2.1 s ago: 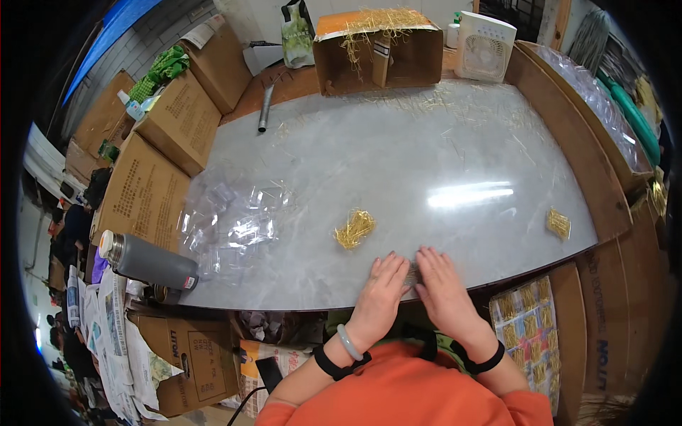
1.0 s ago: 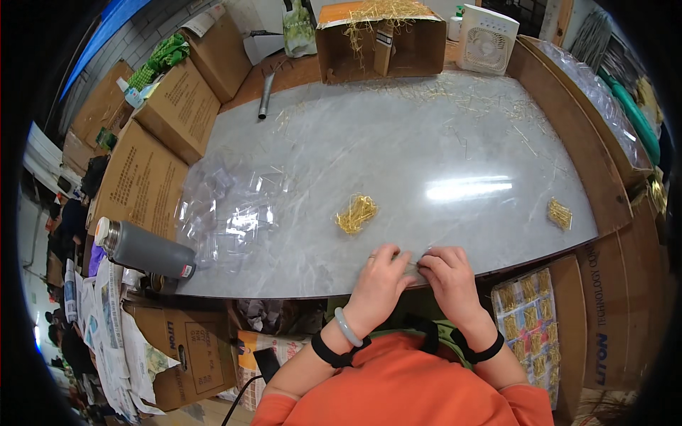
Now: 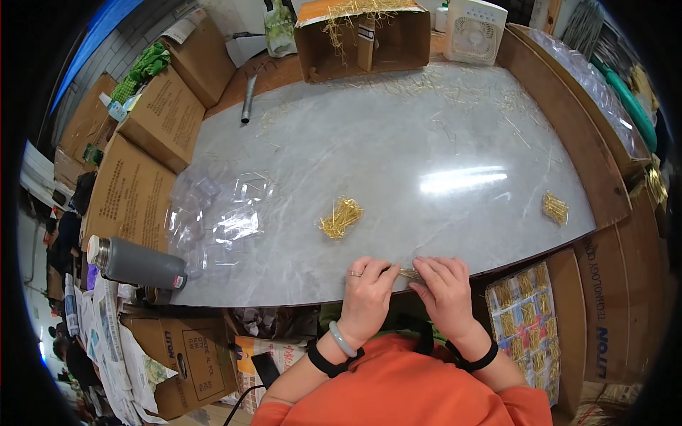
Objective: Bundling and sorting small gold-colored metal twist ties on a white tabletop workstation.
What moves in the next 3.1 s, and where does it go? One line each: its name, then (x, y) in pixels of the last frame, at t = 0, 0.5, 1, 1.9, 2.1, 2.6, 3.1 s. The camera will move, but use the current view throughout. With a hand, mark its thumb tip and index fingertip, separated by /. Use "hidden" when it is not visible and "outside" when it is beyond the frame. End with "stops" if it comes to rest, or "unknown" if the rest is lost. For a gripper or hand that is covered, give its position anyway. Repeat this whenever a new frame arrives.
small bundle of gold ties: (407, 273) (404, 280) (402, 283) (433, 255) (429, 245) (394, 256) hidden
clear plastic box of gold ties: (341, 217) (341, 217) (341, 217) (354, 219) (390, 265) (394, 268) (398, 264)
left hand: (391, 278)/(398, 265) (389, 284)/(396, 273) (391, 284)/(395, 278) (358, 239)/(348, 215) (381, 282)/(386, 254) (386, 286)/(391, 258) (386, 283)/(386, 251)
right hand: (415, 286)/(417, 261) (410, 291)/(410, 272) (414, 292)/(410, 282) (445, 262)/(451, 258) (440, 255)/(446, 249) (405, 254)/(406, 249) (402, 278)/(410, 244)

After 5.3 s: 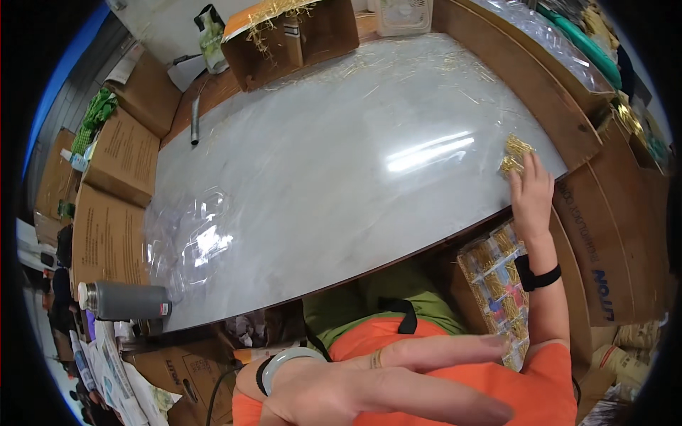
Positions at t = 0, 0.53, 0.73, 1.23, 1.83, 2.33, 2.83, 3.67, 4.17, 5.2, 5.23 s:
loose pile of gold ties: (357, 66) (357, 66) (357, 66) (380, 78) (372, 79) (370, 97) (380, 131) (324, 156) (306, 155) (319, 145) (318, 144)
left hand: outside (285, 274)/(332, 262) (315, 276)/(304, 266) (320, 284)/(304, 260) (320, 284)/(303, 259) (320, 282)/(302, 261) (320, 291)/(310, 266) (333, 290)/(314, 270) (342, 279)/(314, 261) (332, 263)/(315, 254) (331, 262)/(313, 254)
right hand: (513, 170)/(526, 151) (534, 122)/(524, 114) (518, 120)/(515, 119) (469, 73)/(481, 68) (436, 68)/(442, 59) (378, 119)/(372, 98) (378, 66)/(386, 55) (292, 141)/(287, 127) (253, 162)/(257, 149) (413, 122)/(426, 107) (409, 120)/(426, 105)

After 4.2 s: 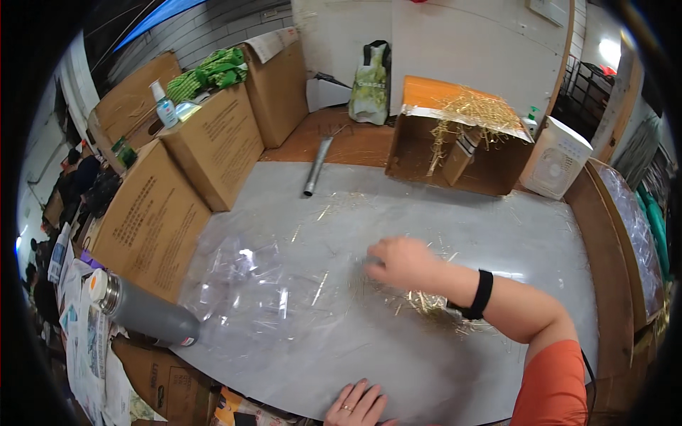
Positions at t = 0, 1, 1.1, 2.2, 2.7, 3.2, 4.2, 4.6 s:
loose pile of gold ties: (423, 293) (430, 279) (432, 280) (440, 341) stops
thick bunch of gold ties: hidden hidden hidden (413, 386) (416, 392) stops
left hand: (392, 418)/(380, 396) (396, 407)/(386, 393) (395, 405)/(384, 392) (400, 409)/(397, 376) (417, 406)/(416, 374) (409, 414)/(416, 386) stops
right hand: (368, 264)/(375, 247) (515, 297)/(529, 283) (513, 294)/(530, 283) (416, 401)/(416, 384) (426, 400)/(429, 387) (423, 411)/(426, 386) (447, 387)/(447, 364) (430, 403)/(431, 391)

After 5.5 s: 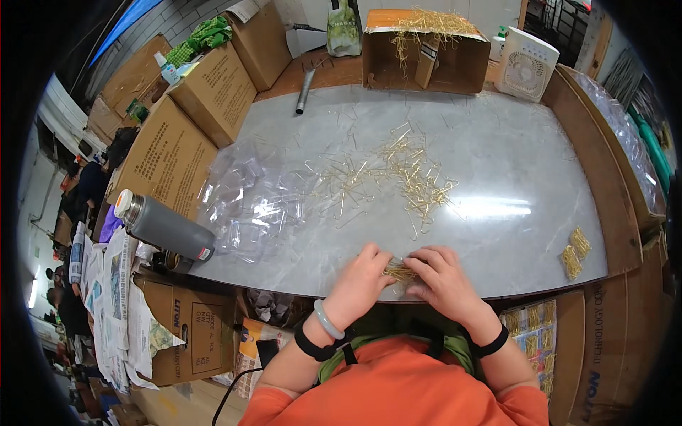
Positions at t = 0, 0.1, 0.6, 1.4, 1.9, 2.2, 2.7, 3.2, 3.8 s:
thick bunch of gold ties: (400, 273) (403, 271) (424, 268) (414, 274) (402, 275) (398, 275) (424, 271) (419, 267) (412, 261)
left hand: (390, 281)/(390, 255) (395, 282)/(394, 255) (410, 291)/(416, 250) (406, 287)/(411, 243) (387, 287)/(383, 259) (385, 274)/(384, 265) (411, 285)/(415, 253) (412, 274)/(416, 245) (277, 242)/(270, 232)
right hand: (411, 288)/(408, 260) (411, 287)/(410, 257) (436, 289)/(438, 251) (426, 292)/(432, 250) (417, 290)/(416, 258) (407, 289)/(402, 259) (428, 284)/(432, 252) (426, 280)/(420, 252) (435, 267)/(426, 250)

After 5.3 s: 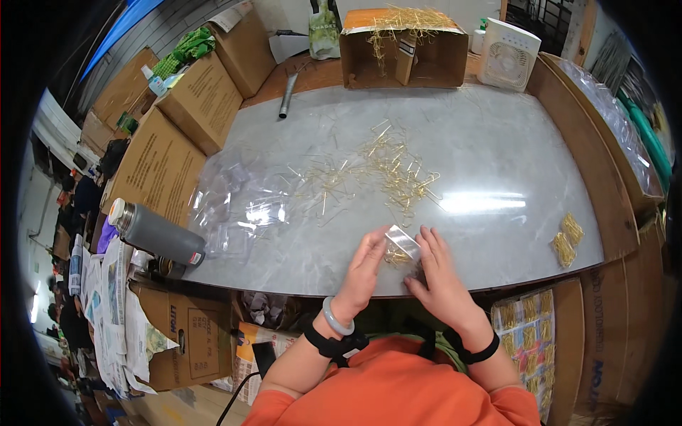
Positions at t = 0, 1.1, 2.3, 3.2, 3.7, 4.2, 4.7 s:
thick bunch of gold ties: (396, 257) (373, 314) hidden (384, 275) (386, 276) (380, 281) (384, 274)
small clear plastic box: (403, 244) (374, 315) hidden (386, 275) (387, 277) (380, 282) (385, 275)
left hand: (379, 242)/(390, 238) (359, 304)/(374, 299) (376, 289)/(364, 257) (384, 291)/(366, 253) (373, 283)/(373, 255) (365, 277)/(371, 260) (380, 287)/(374, 259)
right hand: (414, 280)/(419, 234) (398, 321)/(382, 306) (371, 276)/(357, 258) (406, 285)/(405, 270) (406, 284)/(404, 268) (395, 273)/(395, 265) (401, 287)/(405, 273)

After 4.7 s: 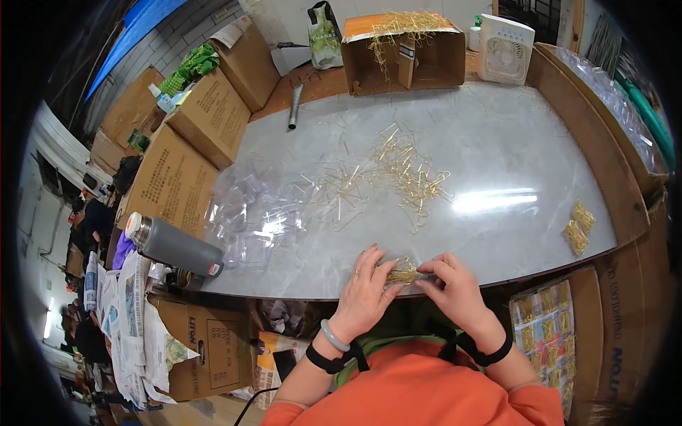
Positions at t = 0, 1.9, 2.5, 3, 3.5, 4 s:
loose pile of gold ties: (409, 174) (409, 174) (409, 174) (409, 174) (426, 186) (429, 214)
thick bunch of gold ties: (402, 274) (398, 270) (397, 271) (398, 273) (339, 242) (339, 245)
small clear plastic box: (403, 275) (398, 272) (398, 272) (399, 274) (339, 242) (339, 245)
left hand: (398, 287)/(391, 260) (403, 285)/(391, 255) (402, 287)/(389, 257) (402, 290)/(388, 259) (369, 278)/(359, 253) (416, 286)/(408, 254)
right hand: (420, 286)/(422, 271) (423, 264)/(426, 261) (417, 250)/(420, 242) (413, 247)/(412, 227) (424, 237)/(431, 201) (428, 262)/(427, 232)

